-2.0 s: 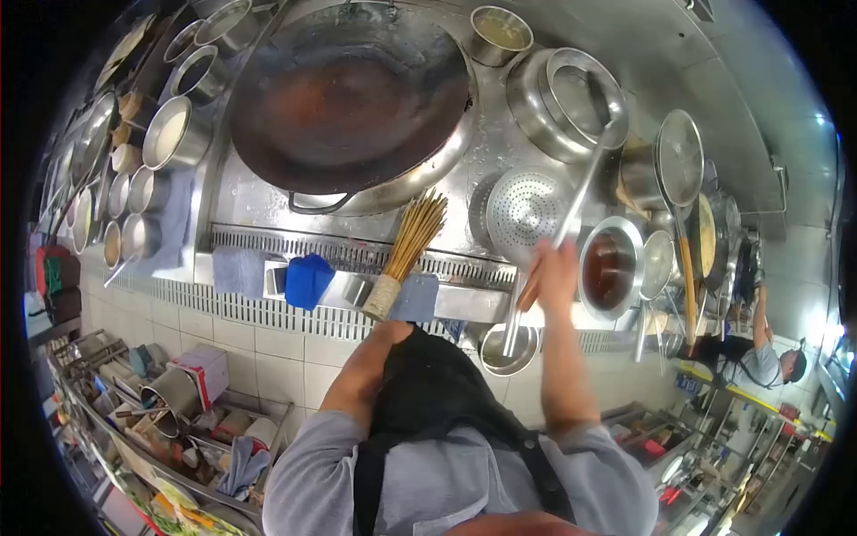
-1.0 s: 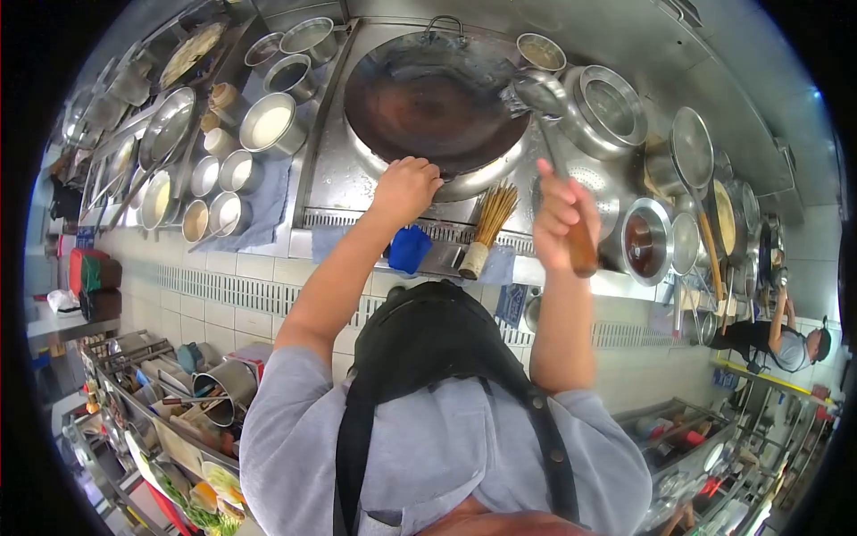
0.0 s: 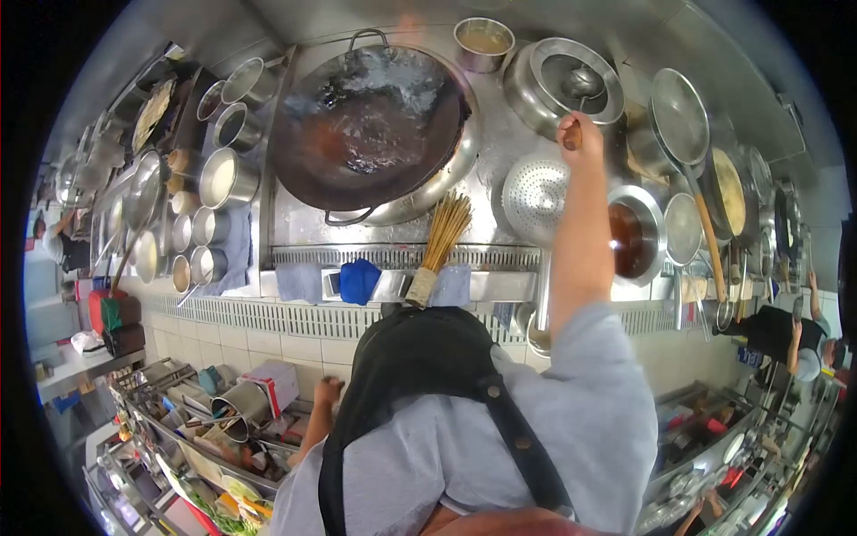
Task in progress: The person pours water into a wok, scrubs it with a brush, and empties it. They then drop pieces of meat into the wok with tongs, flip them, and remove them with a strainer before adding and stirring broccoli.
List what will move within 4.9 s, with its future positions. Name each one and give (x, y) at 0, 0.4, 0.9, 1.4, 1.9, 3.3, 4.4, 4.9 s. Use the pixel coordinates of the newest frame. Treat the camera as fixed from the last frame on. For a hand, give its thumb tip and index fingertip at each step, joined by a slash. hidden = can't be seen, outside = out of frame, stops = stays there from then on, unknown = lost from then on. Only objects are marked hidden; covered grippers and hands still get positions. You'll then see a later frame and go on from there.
steel ladle with wooden grip: (580, 107) (499, 122) (482, 198) (481, 211) stops
left hand: (341, 379)/(336, 376) (331, 359)/(331, 358) (306, 350)/(308, 366) (369, 336)/(362, 346) (538, 388)/(531, 380) (661, 380)/(658, 377) (705, 369)/(701, 366) (702, 357)/(698, 353)
right hand: (568, 117)/(565, 119) (504, 148)/(476, 138) (448, 251)/(474, 234) (490, 350)/(498, 333) (581, 489)/(583, 486) (681, 485)/(678, 488) (686, 463)/(685, 467) (712, 413)/(712, 409)

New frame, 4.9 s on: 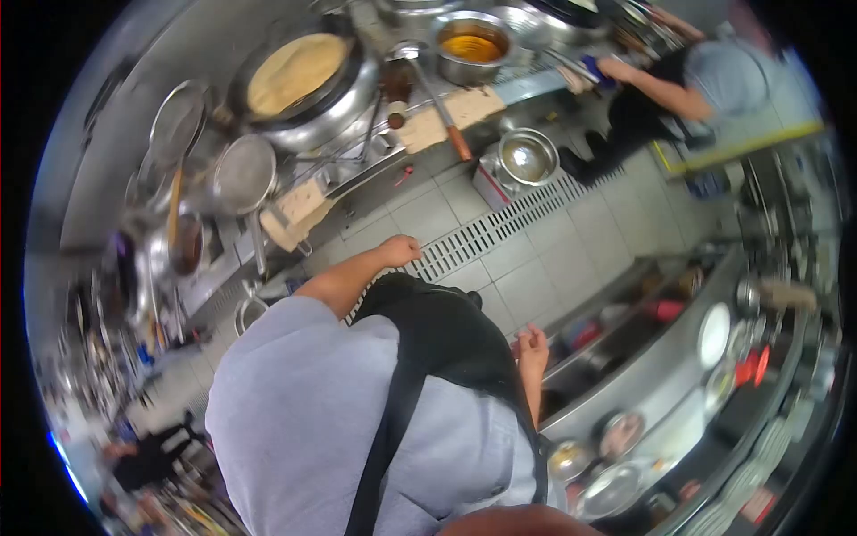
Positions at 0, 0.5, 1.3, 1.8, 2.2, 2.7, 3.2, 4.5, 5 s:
steel ladle with wooden grip: (431, 96) (431, 96) (428, 91) (432, 93) (434, 100) (409, 50) (346, 38) (328, 22) (324, 2)
mesh strainer with wooden handle: (178, 172) (178, 172) (180, 160) (216, 108) (248, 105) (261, 95) (205, 117) (253, 91) (249, 98)
left hand: (420, 258)/(414, 256) (291, 236)/(291, 231) (188, 196)/(192, 192) (225, 180)/(212, 167) (226, 152)/(231, 150) (250, 143)/(256, 139) (210, 168)/(210, 157) (246, 148)/(251, 140) (256, 156)/(257, 142)
right hand: (522, 333)/(529, 325) (482, 197)/(485, 188) (432, 149)/(444, 128) (447, 142)/(453, 124) (453, 148)/(455, 135) (414, 108)/(418, 107) (352, 64)/(355, 60) (331, 68)/(336, 48) (322, 45)/(325, 37)

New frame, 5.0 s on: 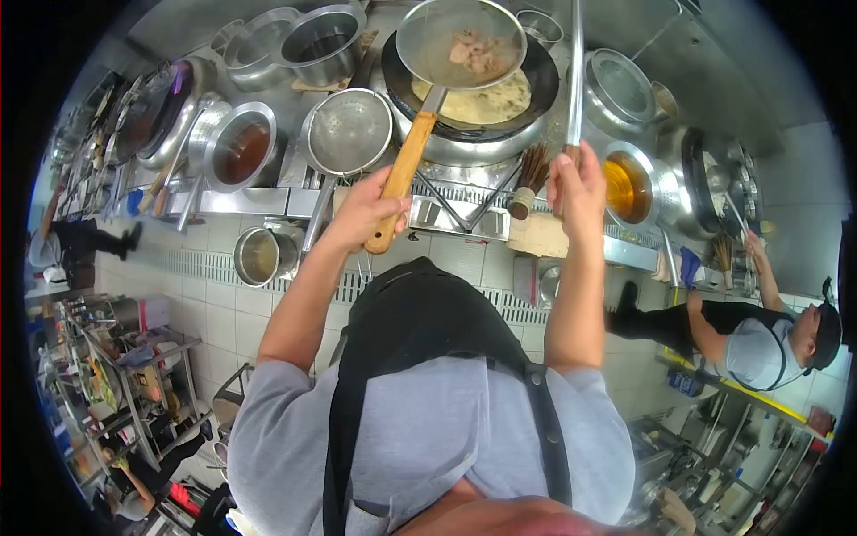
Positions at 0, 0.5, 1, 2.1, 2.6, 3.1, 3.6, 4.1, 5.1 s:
steel ladle with wooden grip: (576, 70) (493, 105) (553, 106) (496, 140) (511, 126) (543, 132) (538, 104) (581, 44) (555, 94)
mesh strainer with wooden handle: (434, 100) (422, 87) (383, 59) (381, 69) (398, 80) (417, 100) (440, 91) (432, 81) (481, 73)
left hand: (410, 202)/(415, 173) (395, 191)/(399, 165) (362, 163)/(363, 136) (357, 163)/(358, 133) (359, 170)/(369, 143) (358, 177)/(374, 158) (391, 187)/(404, 159) (405, 176)/(415, 146) (455, 207)/(453, 166)
right hand: (561, 155)/(564, 138) (511, 193)/(521, 167) (550, 175)/(552, 159) (526, 179)/(502, 177) (514, 173)/(506, 169) (530, 210)/(537, 189) (529, 198)/(548, 166) (569, 131)/(589, 99) (550, 175)/(555, 151)

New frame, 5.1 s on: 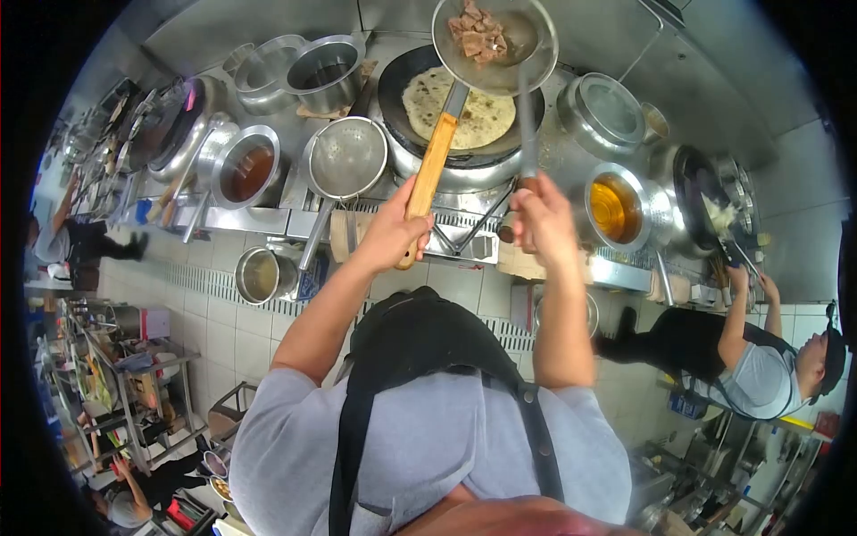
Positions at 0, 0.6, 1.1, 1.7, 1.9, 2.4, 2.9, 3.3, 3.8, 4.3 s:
steel ladle with wooden grip: (526, 114) (517, 120) (438, 142) (397, 173) (423, 215) outside outside outside (501, 492) (533, 250)
mesh strainer with wooden handle: (457, 98) (418, 112) (293, 92) (284, 102) (296, 103) (287, 100) stops
left hand: (433, 223)/(433, 186) (406, 222)/(406, 190) (280, 182)/(283, 158) (245, 164)/(259, 149) (244, 158)/(270, 154) (446, 400)/(438, 400) (434, 509)/(434, 505) (442, 474)/(443, 470) (426, 395)/(428, 393) (363, 328)/(368, 325)
right hand: (523, 191)/(530, 169) (529, 188)/(515, 176) (422, 202)/(421, 195) (379, 210)/(376, 197) (400, 283)/(399, 257) outside outside (350, 535)/outside (426, 507)/(456, 493) (507, 291)/(525, 287)

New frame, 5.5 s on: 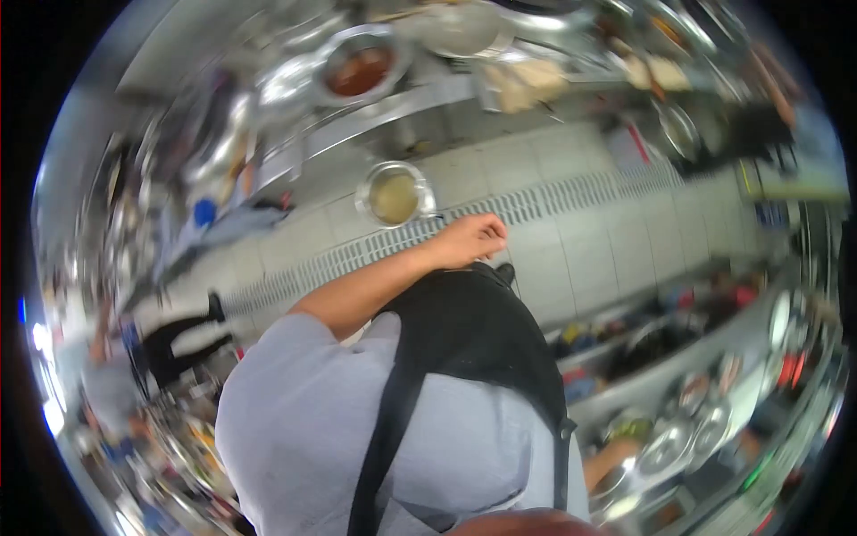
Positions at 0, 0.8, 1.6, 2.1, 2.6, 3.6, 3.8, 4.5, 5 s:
steel broccoli bowl: (625, 434) (629, 379) (156, 164) (141, 133) (151, 146) (662, 408) (683, 466) (664, 476) hidden
steel bowl of chicken wings: (728, 375) (728, 375) (728, 375) (728, 375) (728, 375) (728, 375) (728, 375) (728, 375) (734, 338)
left hand: (503, 244)/(503, 239) (396, 230)/(397, 227) (150, 183)/(150, 186) (140, 145)/(138, 142) (145, 164)/(143, 167) (582, 268)/(578, 268) (630, 231)/(623, 232) (734, 355)/(727, 349) (736, 323)/(730, 321)
right hand: (627, 430)/(641, 435) (626, 385)/(642, 388) (224, 180)/(227, 163) (248, 193)/(256, 178) (299, 207)/(309, 190) (632, 419)/(631, 412) (656, 468)/(654, 463) (646, 488)/(638, 488) (731, 432)/(724, 435)

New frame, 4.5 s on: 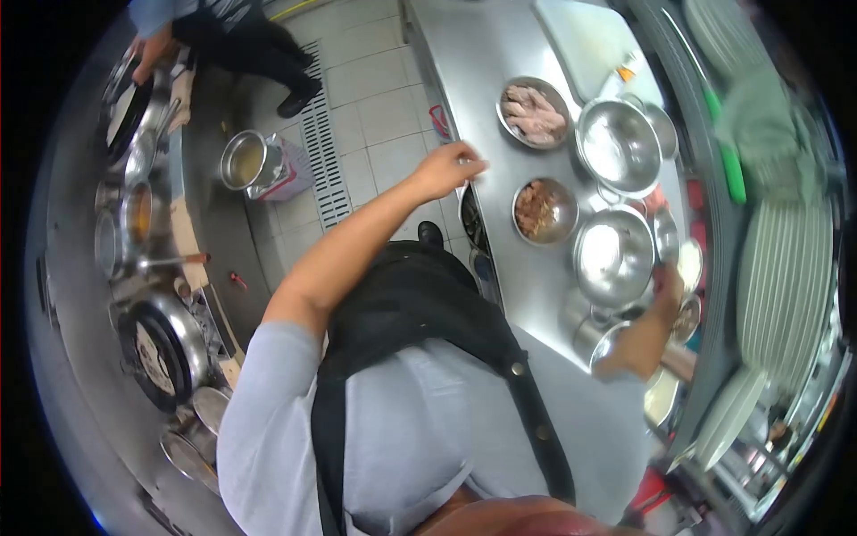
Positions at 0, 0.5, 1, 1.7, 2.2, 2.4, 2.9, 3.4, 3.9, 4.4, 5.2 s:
steel bowl of chicken wings: (533, 113) (464, 130) (219, 346) (212, 398) (186, 403) (183, 411) (186, 423) (185, 415) (174, 418) (183, 414) (184, 412)
long metal tongs: hidden hidden (183, 361) (167, 361) (115, 352) (137, 396) (149, 405) (130, 380) (143, 405) (130, 362) (122, 375)
left hand: (483, 164)/(476, 164) (436, 140)/(437, 143) (238, 364)/(239, 356) (228, 400)/(228, 398) (202, 406)/(202, 403) (200, 413)/(201, 412) (201, 421)/(202, 421) (199, 414)/(200, 413) (191, 416)/(194, 416) (198, 414)/(198, 413) (199, 413)/(200, 411)
right hand: (671, 255)/(665, 271) (629, 158)/(630, 163) (210, 282)/(215, 280) (170, 329)/(174, 326) (154, 315)/(139, 312) (145, 349)/(132, 342) (141, 355)/(138, 356) (128, 352)/(123, 346) (129, 362)/(129, 366) (129, 335)/(124, 330) (119, 341)/(113, 339)

